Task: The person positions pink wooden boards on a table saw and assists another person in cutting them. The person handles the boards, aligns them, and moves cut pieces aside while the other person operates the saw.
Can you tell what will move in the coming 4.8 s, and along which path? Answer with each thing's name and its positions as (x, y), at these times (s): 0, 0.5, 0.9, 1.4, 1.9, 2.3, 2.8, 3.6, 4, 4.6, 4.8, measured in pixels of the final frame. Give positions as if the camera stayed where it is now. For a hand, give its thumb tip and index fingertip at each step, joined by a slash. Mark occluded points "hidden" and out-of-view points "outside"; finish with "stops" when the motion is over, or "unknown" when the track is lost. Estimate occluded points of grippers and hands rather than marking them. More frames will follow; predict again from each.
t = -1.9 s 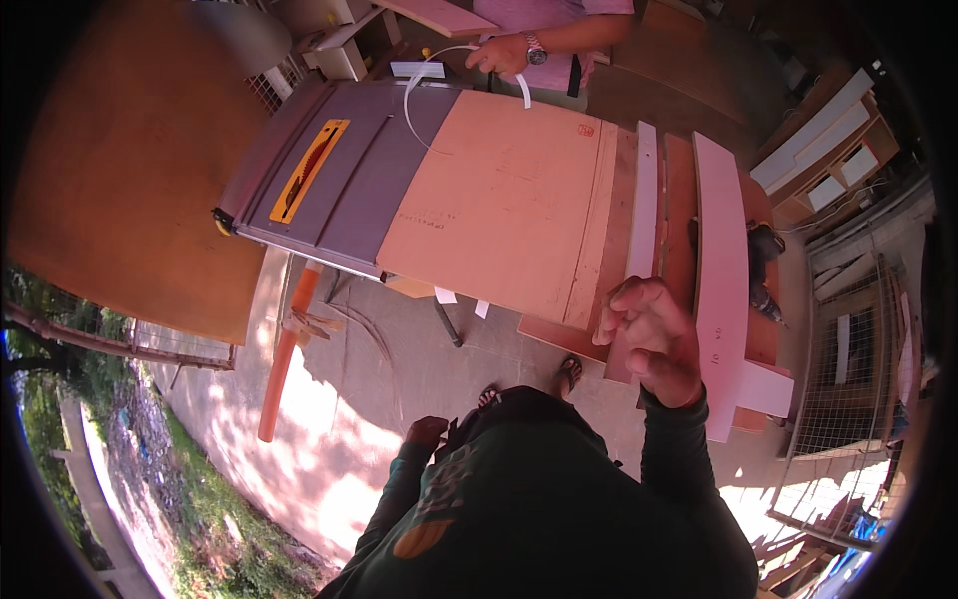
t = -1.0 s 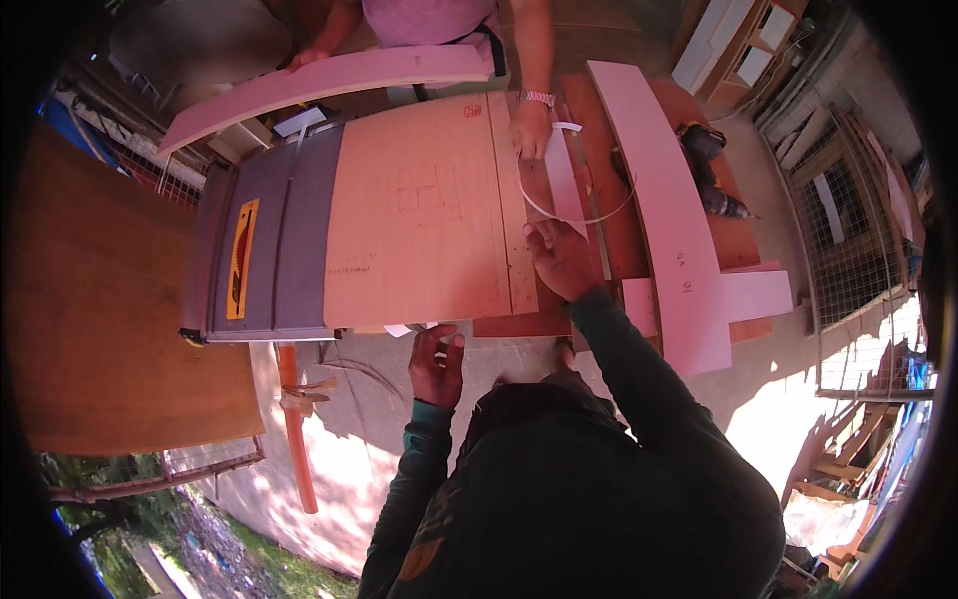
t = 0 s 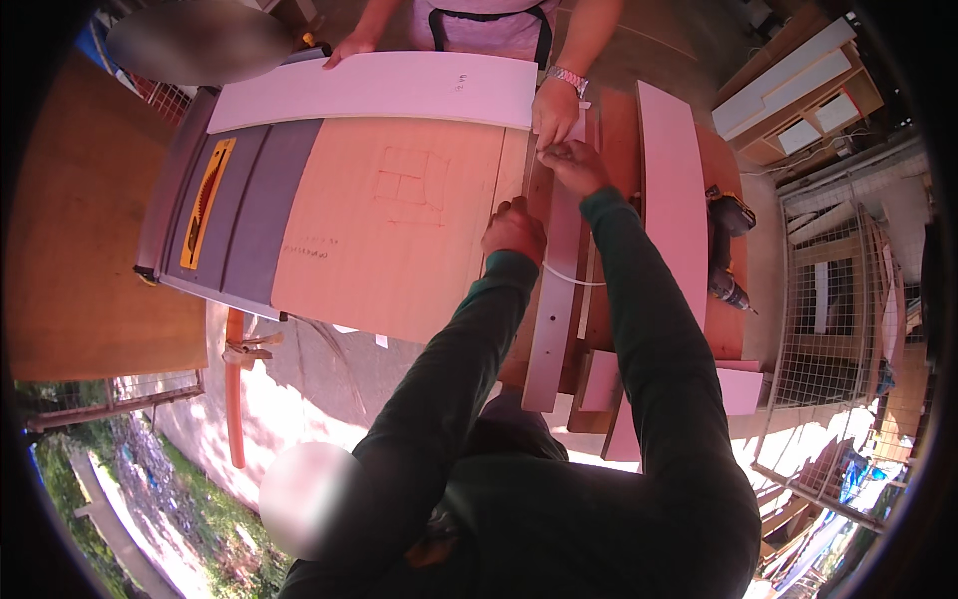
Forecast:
white edge banding strip: (533, 210) (546, 205) (532, 211) (523, 231) (515, 224) (508, 210) (522, 227) (514, 257) (481, 281) (490, 292) (502, 274)
left hand: (530, 219)/(523, 209) (545, 274)/(542, 234) (533, 325)/(536, 282) (536, 318)/(547, 276) (536, 319)/(547, 280) (536, 319)/(542, 282) (535, 319)/(545, 288) (537, 339)/(542, 318) (534, 349)/(531, 313) (521, 360)/(532, 322) (477, 376)/(482, 342)
right hand: (541, 155)/(551, 151) (552, 145)/(563, 135) (555, 148)/(563, 132) (582, 185)/(589, 173) (579, 200)/(586, 186) (579, 210)/(584, 192) (575, 236)/(581, 218) (544, 311)/(575, 284) (542, 313)/(562, 285) (537, 320)/(551, 295) (538, 318)/(552, 294)

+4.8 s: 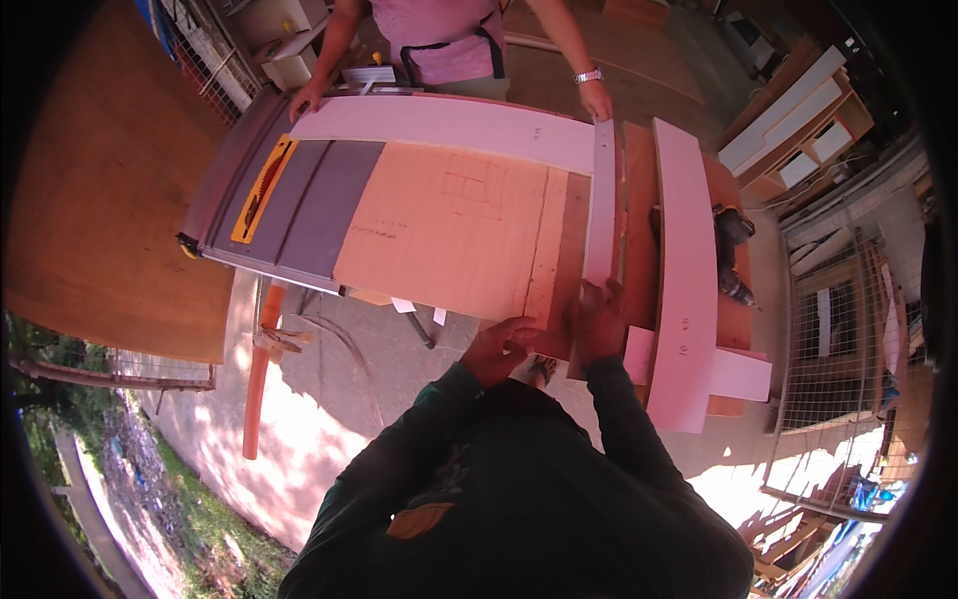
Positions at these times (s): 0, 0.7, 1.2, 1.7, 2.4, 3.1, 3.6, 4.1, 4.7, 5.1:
left hand: (527, 350)/(532, 320) (417, 409)/(411, 400) (417, 413)/(412, 404) (426, 418)/(417, 406) (421, 433)/(410, 425) (409, 441)/(402, 438) (409, 439)/(401, 439) (422, 399)/(415, 398) (387, 407)/(384, 410) (384, 413)/(385, 414)
right hand: (578, 303)/(590, 283) (580, 305)/(588, 283) (579, 310)/(587, 287) (578, 313)/(584, 292) (585, 320)/(584, 298) (577, 308)/(585, 303) stops

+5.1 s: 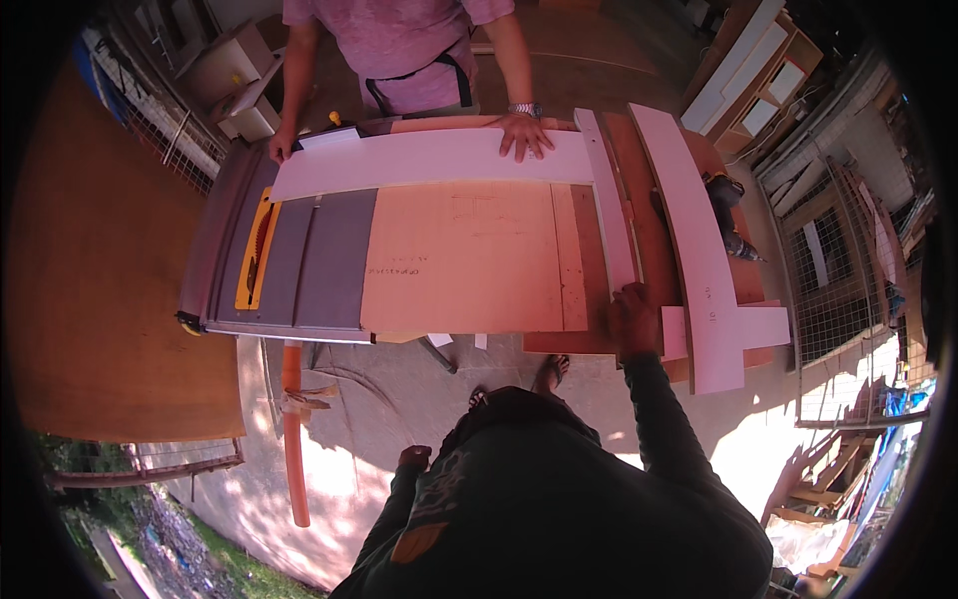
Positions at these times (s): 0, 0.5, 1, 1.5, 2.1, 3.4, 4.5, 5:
left hand: (429, 447)/(429, 448) (421, 430)/(420, 433) (420, 438)/(417, 444) (427, 441)/(425, 446) (424, 433)/(422, 438) (428, 435)/(422, 436) (420, 433)/(414, 438) (389, 411)/(379, 417)

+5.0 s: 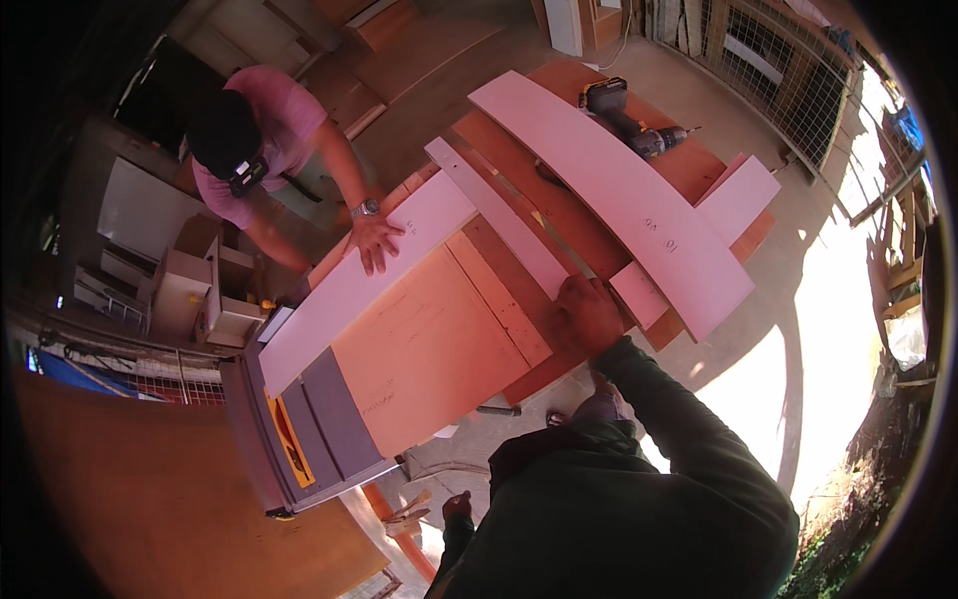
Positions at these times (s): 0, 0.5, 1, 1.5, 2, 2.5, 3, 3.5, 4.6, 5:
left hand: (469, 490)/(467, 498) (508, 482)/(507, 486) (518, 484)/(518, 490) stops
right hand: (563, 314)/(564, 306) (568, 303)/(565, 296) (573, 294)/(569, 286) stops

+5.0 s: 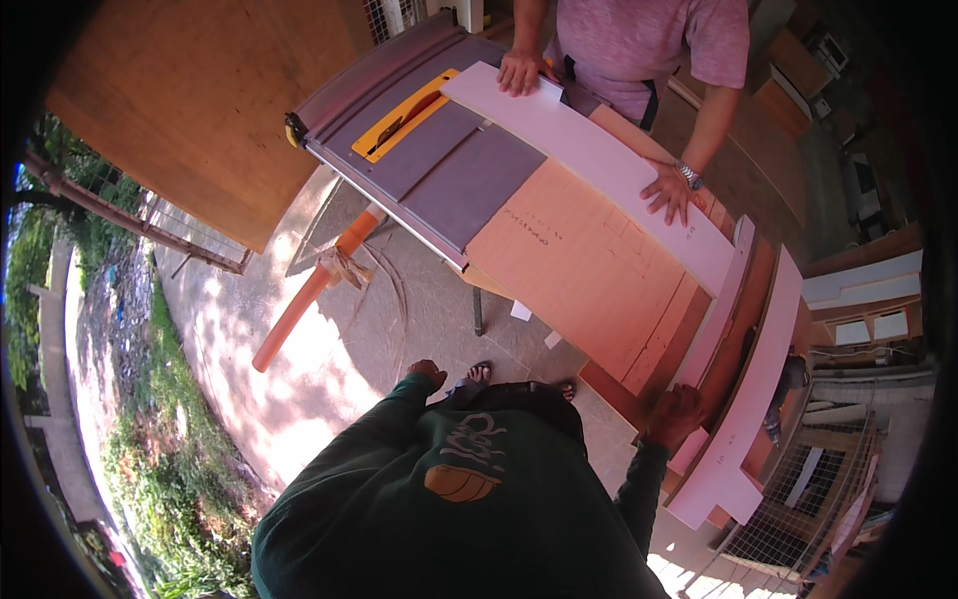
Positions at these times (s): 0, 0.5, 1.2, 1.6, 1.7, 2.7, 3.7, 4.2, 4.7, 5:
white edge banding strip: (714, 299) (715, 300) (714, 301) (714, 301) (718, 305) (735, 309) (723, 307) stops

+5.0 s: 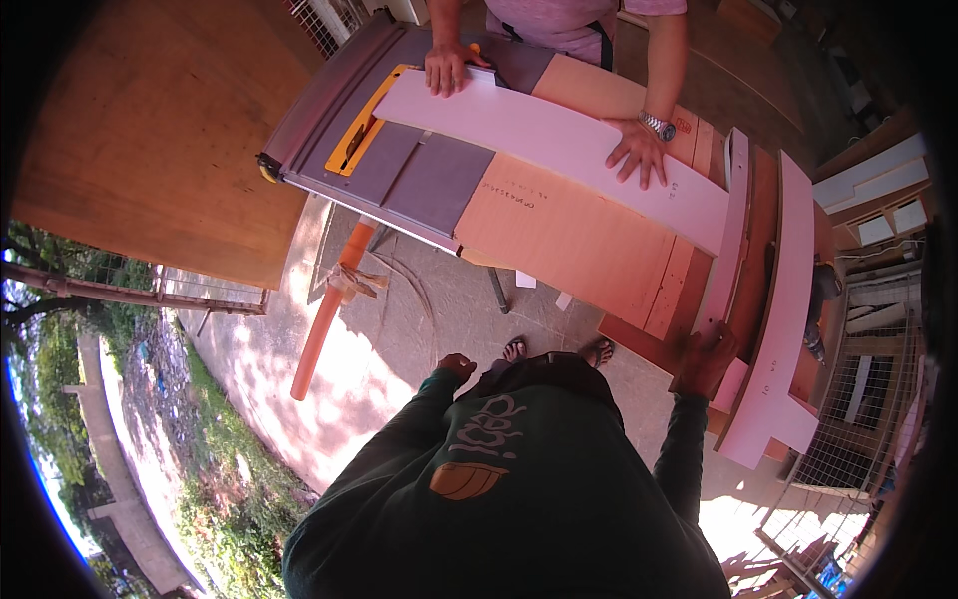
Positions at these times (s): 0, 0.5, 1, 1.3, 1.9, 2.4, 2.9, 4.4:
white edge banding strip: (724, 228) (724, 227) (724, 226) (724, 225) (724, 219) (728, 201) stops

